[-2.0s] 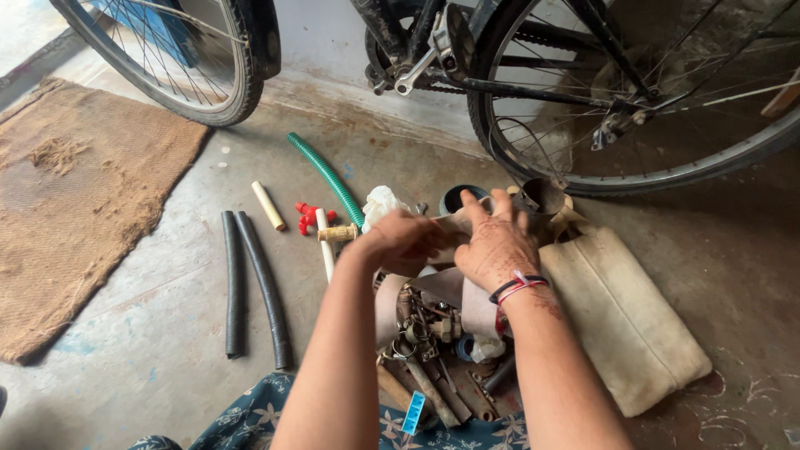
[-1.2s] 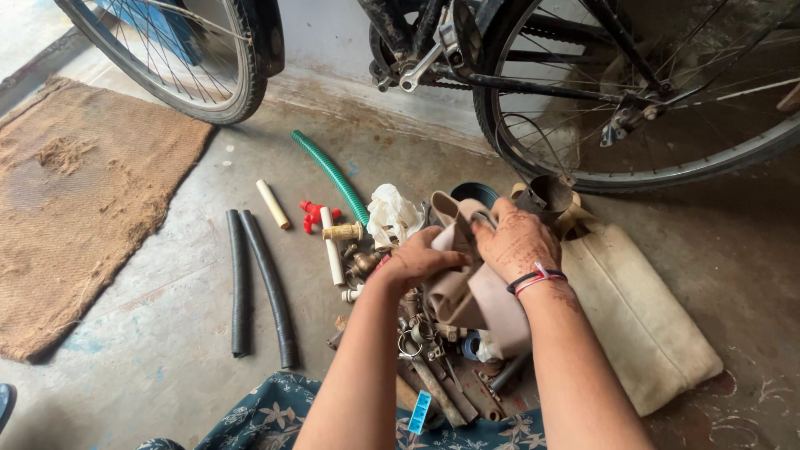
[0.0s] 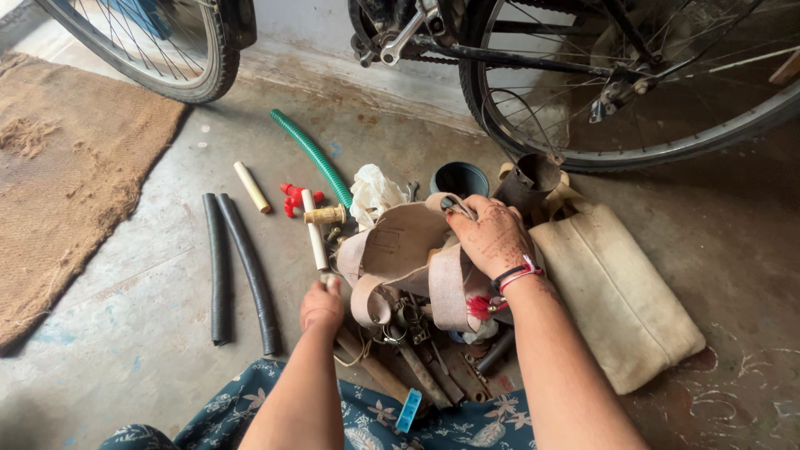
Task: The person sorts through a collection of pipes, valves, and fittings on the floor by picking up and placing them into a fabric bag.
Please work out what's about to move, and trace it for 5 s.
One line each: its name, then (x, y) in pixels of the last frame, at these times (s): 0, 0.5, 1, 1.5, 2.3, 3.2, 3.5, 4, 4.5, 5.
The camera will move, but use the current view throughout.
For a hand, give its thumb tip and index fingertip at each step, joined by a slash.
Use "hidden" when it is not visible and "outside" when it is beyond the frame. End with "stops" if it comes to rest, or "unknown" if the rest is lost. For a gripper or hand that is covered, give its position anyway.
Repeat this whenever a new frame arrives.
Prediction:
pale pink fabric bag: (425, 260) (422, 261) (422, 261) (423, 265) (436, 267) (493, 268) (487, 269) (453, 274) (426, 260) (424, 258)
small white pipe fitting: (329, 281) (402, 230) hidden hidden hidden hidden hidden hidden hidden hidden
blue ribbed plastic piece: (409, 410) (409, 410) (409, 410) (409, 410) (415, 312) hidden hidden hidden hidden hidden
longer white PVC pipe: (314, 229) (314, 229) (314, 229) (314, 229) (314, 229) (314, 229) (314, 229) (314, 229) (316, 227) (307, 248)
left hand: (336, 278)/(327, 287) (401, 230)/(399, 240) (372, 279)/(357, 276) (446, 398)/(415, 367) (411, 295)/(394, 326) (473, 245)/(457, 219) (406, 250)/(404, 235) (429, 254)/(417, 195) (324, 267)/(311, 231) (315, 272)/(303, 274)
right hand: (450, 213)/(460, 207) (453, 214)/(460, 205) (453, 212)/(460, 206) (452, 215)/(464, 213) (466, 223)/(471, 218) (529, 214)/(533, 200) (515, 225)/(528, 181) (437, 228)/(425, 198) (434, 212)/(413, 194) (424, 215)/(412, 194)

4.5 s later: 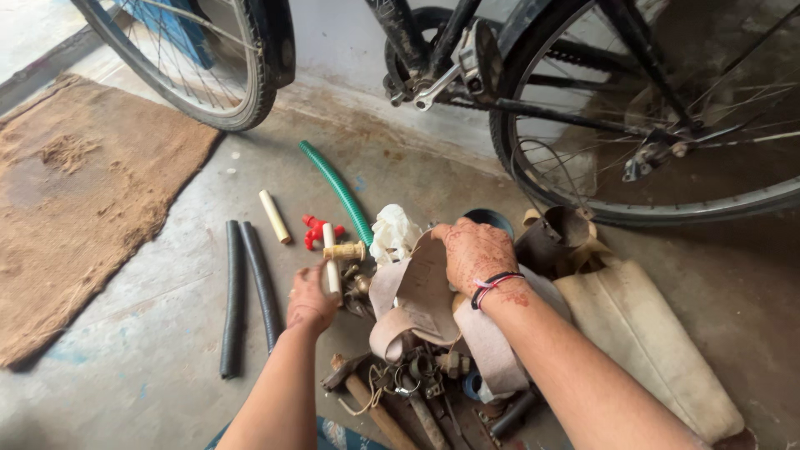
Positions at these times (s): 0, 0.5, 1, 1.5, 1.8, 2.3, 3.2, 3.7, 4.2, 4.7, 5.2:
pale pink fabric bag: (444, 306) (443, 305) (463, 306) (476, 310) (464, 308) (450, 303) (449, 308) (462, 311) (499, 324) (499, 336) (517, 347)
longer white PVC pipe: (331, 260) (322, 283) (393, 219) (476, 286) (459, 288) (459, 288) (459, 288) (459, 288) hidden hidden hidden
black hose with green lining: (234, 300) (234, 300) (234, 300) (234, 300) (234, 300) (234, 300) (271, 280) (315, 189) (430, 230) (448, 319) (504, 320)
left hand: (336, 299)/(326, 261) (326, 305)/(314, 306) (338, 246)/(344, 239) (450, 311)/(451, 293) (430, 266)/(451, 256) (337, 274)/(316, 248) (303, 299)/(281, 303) (328, 238)/(337, 267) (380, 261)/(341, 251) (396, 324)/(362, 296) (491, 325)/(494, 289)
right hand: (455, 257)/(434, 235) (445, 260)/(434, 236) (478, 244)/(469, 224) (473, 243)/(468, 223) (471, 242)/(467, 221) (460, 238)/(457, 222) (442, 244)/(437, 230) (474, 278)/(476, 240) (522, 276)/(534, 251) (521, 285)/(533, 259) (515, 287)/(522, 265)

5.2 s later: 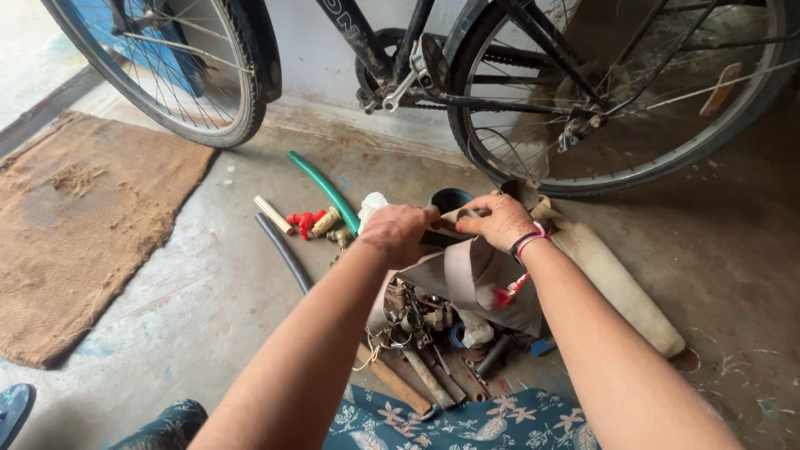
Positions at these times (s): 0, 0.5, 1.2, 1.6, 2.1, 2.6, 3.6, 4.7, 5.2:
pale pink fabric bag: (465, 275) (450, 266) (446, 270) (445, 266) (437, 266) (418, 261) (423, 264) stops
black hose with green lining: (440, 238) (419, 236) (413, 233) (407, 222) (400, 208) stops
curved black hose: (290, 256) (290, 256) (290, 256) (290, 256) (290, 256) (297, 241) (326, 162) (336, 235) (341, 217)
left hand: (436, 248)/(437, 224) (402, 216)/(391, 218) (406, 223)/(407, 229) (430, 224)/(411, 226) (348, 238)/(333, 235) (318, 316)/(315, 289) (333, 257)/(334, 240) (287, 262)/(296, 256) (312, 229)/(319, 224)
right hand: (457, 228)/(464, 213) (448, 222)/(453, 210) (458, 228)/(453, 216) (455, 220)/(450, 213) (446, 219)/(446, 208) (426, 215)/(432, 209) (427, 221)/(431, 216) stops

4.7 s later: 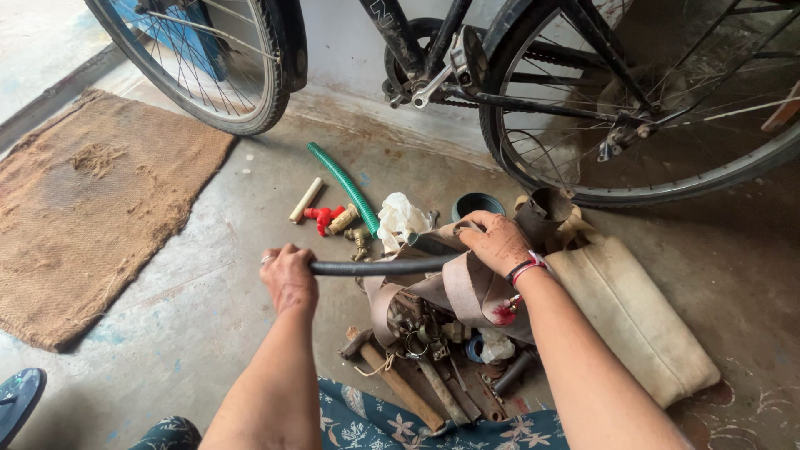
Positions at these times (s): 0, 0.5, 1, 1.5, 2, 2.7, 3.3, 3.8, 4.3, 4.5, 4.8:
pale pink fabric bag: (450, 285) (456, 284) (456, 288) (459, 288) (465, 288) (468, 281) (476, 292) (394, 240) (338, 244) (338, 235) (344, 242)
curved black hose: (381, 267) (399, 260) (433, 243) (445, 255) (454, 264) (519, 284) stops
left hand: (307, 267)/(317, 261) (335, 234)/(343, 229) (386, 233)/(383, 225) (431, 218)/(420, 243) (421, 223)/(399, 227) (420, 273)/(408, 263) (429, 198)/(421, 203) (356, 147)/(351, 154) (286, 178)/(276, 175) (307, 193)/(254, 170) (339, 216)/(323, 217)
right hand: (461, 233)/(462, 224) (459, 233)/(459, 227) (452, 237)/(452, 228) (449, 239)/(448, 235) (447, 270)/(450, 234) (504, 246)/(512, 245) (564, 265)/(570, 253) (461, 209)/(455, 196) (414, 208)/(407, 197) (403, 203)/(404, 221) (402, 232)/(399, 221)

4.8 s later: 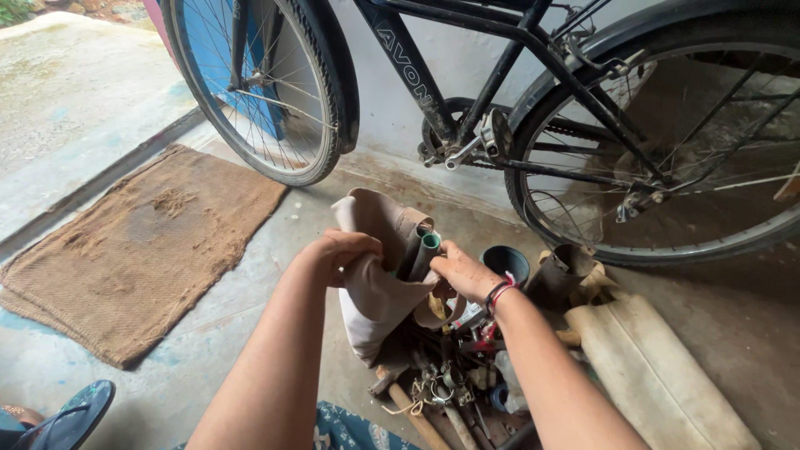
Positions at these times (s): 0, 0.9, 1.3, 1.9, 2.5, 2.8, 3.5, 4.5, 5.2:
pale pink fabric bag: (381, 269) (365, 252) (387, 238) (440, 164) (466, 198) (477, 192) (474, 194) (474, 194) (489, 198)
cream valve with green handle: hidden hidden hidden (418, 280) (418, 280) (418, 280) (416, 270) (462, 252) (520, 187)
left hand: (380, 246)/(366, 247) (349, 214)/(334, 182) (333, 219)/(322, 229) (411, 130)/(404, 139) (444, 161)/(441, 170) (431, 235)/(427, 226) (423, 291)/(423, 278) (451, 257)/(439, 249) (478, 217)/(497, 185)
right hand: (432, 261)/(430, 252) (412, 247)/(406, 258) (431, 206)/(421, 202) (490, 158)/(481, 151) (512, 192)/(504, 193) (529, 184)/(519, 187) (482, 265)/(484, 258) (456, 253)/(459, 239) (525, 194)/(526, 176)

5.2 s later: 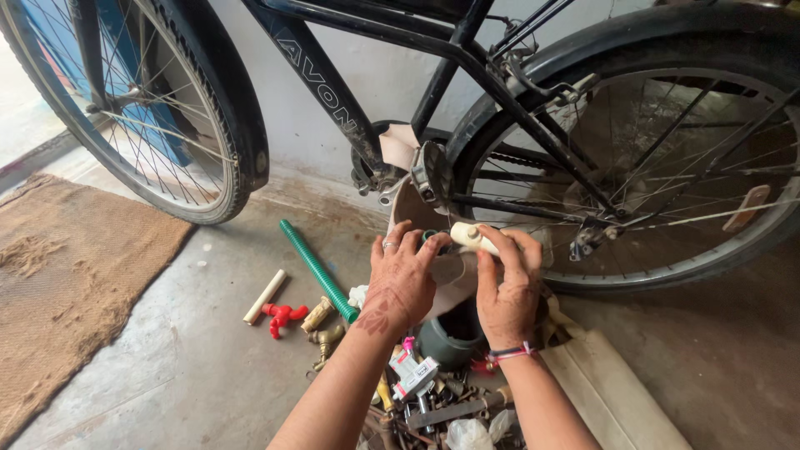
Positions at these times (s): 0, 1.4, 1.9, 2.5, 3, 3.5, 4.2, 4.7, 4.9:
pale pink fabric bag: (438, 244) (410, 247) (409, 251) (414, 236) stops
small white and red packet: (412, 374) (412, 374) (412, 374) (412, 374) hidden hidden (388, 352) (403, 366) (409, 370)
left hand: (424, 277)/(446, 234) (347, 360)/(324, 318) (345, 373)/(327, 336) (363, 357)/(343, 321) (379, 334)/(375, 305) (386, 340)/(363, 317) (364, 355)/(342, 342) (353, 353)/(333, 342) (362, 360)/(337, 340)
right hand: (483, 252)/(483, 228) (439, 278)/(450, 237) (432, 264)/(444, 253) (416, 297)/(411, 265) (392, 331)/(369, 308) (404, 349)/(384, 322) (380, 380)/(381, 343) (426, 369)/(419, 340) (426, 375)/(433, 358)

